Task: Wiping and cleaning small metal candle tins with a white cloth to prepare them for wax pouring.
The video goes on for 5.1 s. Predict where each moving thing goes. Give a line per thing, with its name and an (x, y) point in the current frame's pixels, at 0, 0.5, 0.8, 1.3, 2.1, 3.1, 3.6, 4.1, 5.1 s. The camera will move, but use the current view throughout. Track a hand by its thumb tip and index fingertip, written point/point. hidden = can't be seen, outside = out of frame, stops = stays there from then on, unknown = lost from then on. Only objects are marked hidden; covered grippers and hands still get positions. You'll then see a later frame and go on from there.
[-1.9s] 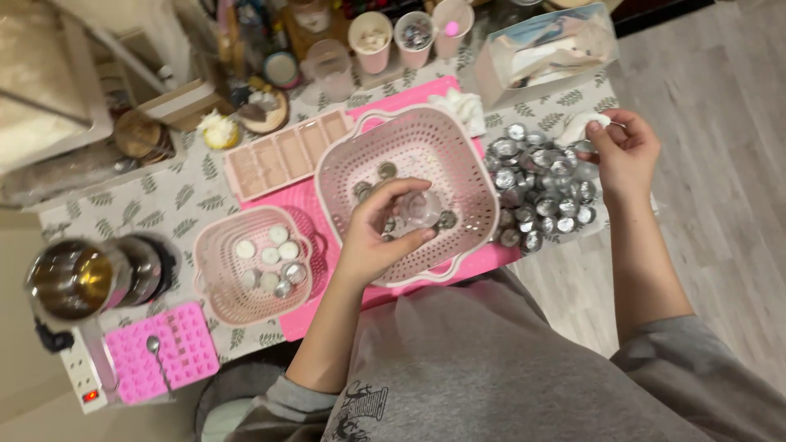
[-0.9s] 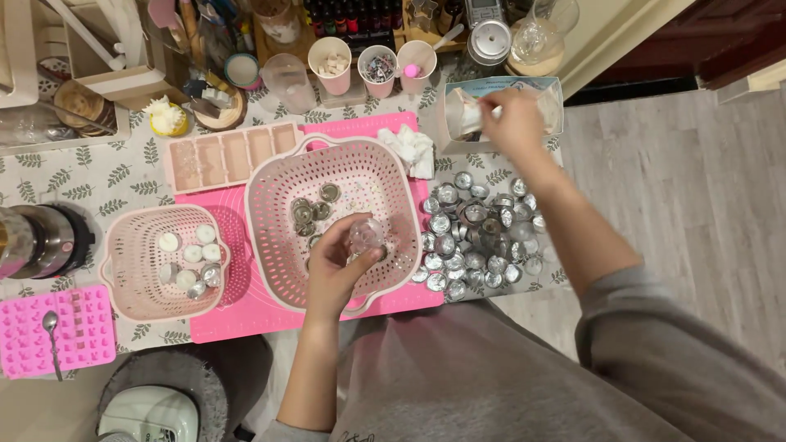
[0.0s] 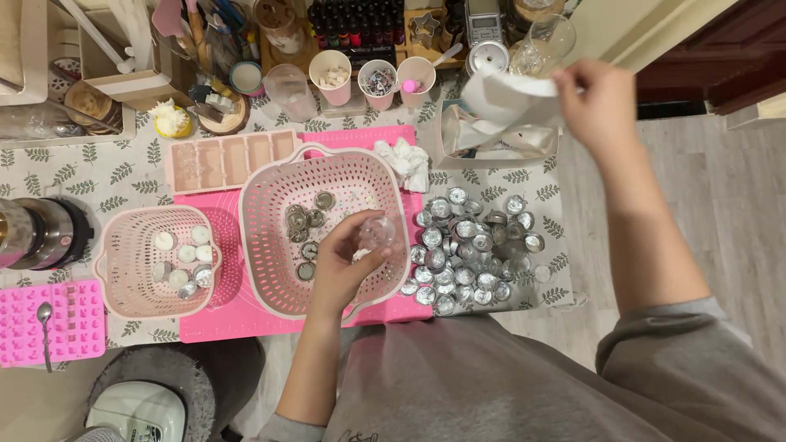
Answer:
white tissue sheet: (510, 98) (392, 234) (394, 266) (366, 261) (360, 228) (349, 306) (358, 286) (356, 283) (346, 277)
left hand: (389, 254)/(382, 216) (441, 262)/(418, 216) (435, 264)/(391, 206) (415, 243)/(406, 216) (393, 236)/(387, 220) (402, 255)/(405, 249) (390, 234)/(382, 221) (383, 229)/(376, 228) (375, 221)/(379, 209)
right hand: (559, 74)/(566, 83) (454, 225)/(454, 218) (446, 231)/(433, 216) (428, 211)/(426, 208) (405, 237)/(401, 230) (390, 259)/(393, 227) (398, 214)/(402, 230) (399, 229)/(395, 228) (409, 227)/(399, 219)

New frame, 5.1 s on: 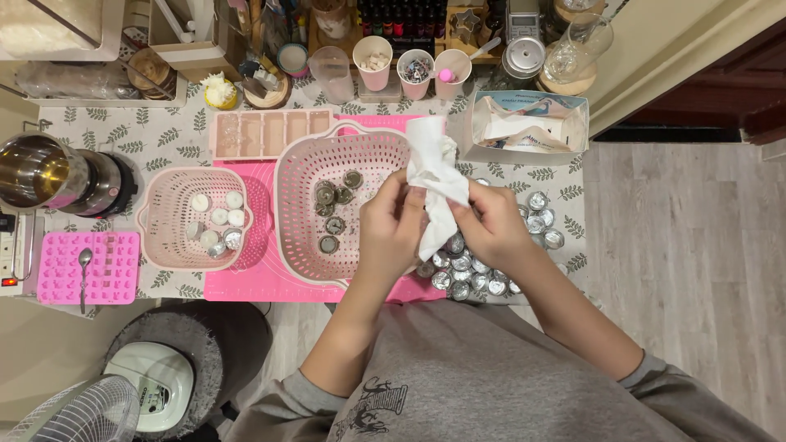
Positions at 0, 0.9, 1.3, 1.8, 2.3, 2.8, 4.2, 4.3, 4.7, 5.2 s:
clear plastic tealight cup: hidden hidden hidden hidden (539, 208) (533, 231) hidden hidden hidden hidden
white tissue sheet: (435, 184) (445, 177) (443, 196) (455, 239) (397, 192) (365, 172) (370, 178) stops
left hand: (422, 188)/(426, 178) (429, 200)/(425, 172) (408, 196)/(407, 203) (431, 212)/(446, 194) (337, 191)/(348, 187) (330, 179)/(331, 159) (338, 180)/(345, 169) stops
right hand: (453, 197)/(444, 190) (463, 204)/(466, 206) (478, 196)/(479, 184) (463, 232)/(470, 189) (536, 221)/(554, 194) (514, 244)/(527, 225) (527, 226)/(534, 218) (522, 231)/(526, 227) (490, 248)/(494, 240) (490, 244)/(499, 239)

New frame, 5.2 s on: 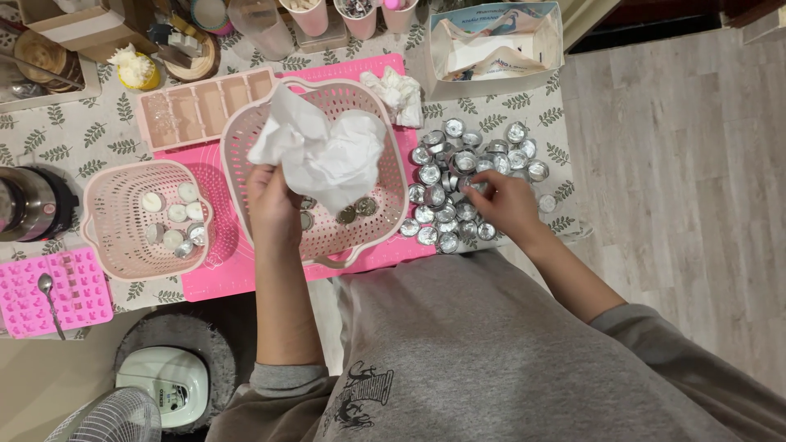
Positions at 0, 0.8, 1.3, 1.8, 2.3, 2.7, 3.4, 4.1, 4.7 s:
white tissue sheet: (322, 150) (338, 171) (292, 195) (294, 196) (309, 168) (310, 162) (322, 182) (328, 169) (315, 176)
left hand: (288, 158)/(297, 143) (270, 175)/(311, 172) (246, 185)/(249, 176) (221, 179)/(249, 164) (299, 176)/(309, 182) (292, 173)/(299, 161) (300, 177)/(304, 159) (319, 177)/(326, 170) (282, 175)/(284, 166)
right hand: (466, 191)/(474, 184) (351, 172)/(353, 148) (335, 170)/(320, 165) (329, 176)/(330, 164) (313, 140)/(310, 121) (318, 160)/(315, 153) (340, 142)/(315, 131) (325, 144)/(324, 143) (329, 164)/(318, 155)

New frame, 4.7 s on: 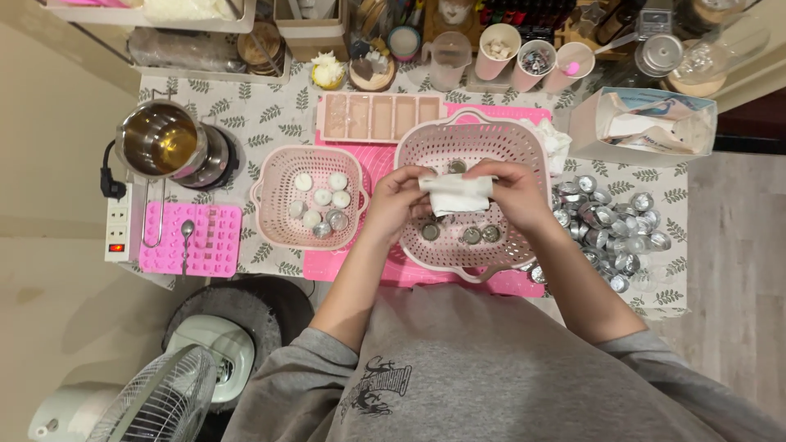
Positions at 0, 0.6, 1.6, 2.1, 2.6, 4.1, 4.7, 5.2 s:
white tissue sheet: (458, 193) (447, 199) (470, 182) (496, 177) (526, 184) (453, 196) (450, 208) (473, 197)
small silver candle tin: (338, 219) (338, 219) (330, 226) (358, 172) (445, 187) hidden hidden (454, 176)
left hand: (427, 184)/(429, 176) (435, 201)/(434, 193) (333, 241)/(327, 221) (344, 168)/(366, 159) (446, 183)/(450, 183) (436, 172)/(460, 168) (439, 178)/(463, 166) (445, 187)/(459, 142)
right hand: (476, 186)/(469, 175) (460, 178)/(442, 183) (471, 181)/(471, 173) (496, 178)/(493, 170) (527, 191)/(533, 175) (447, 194)/(445, 204) (445, 205)/(442, 218) (469, 193)/(459, 198)

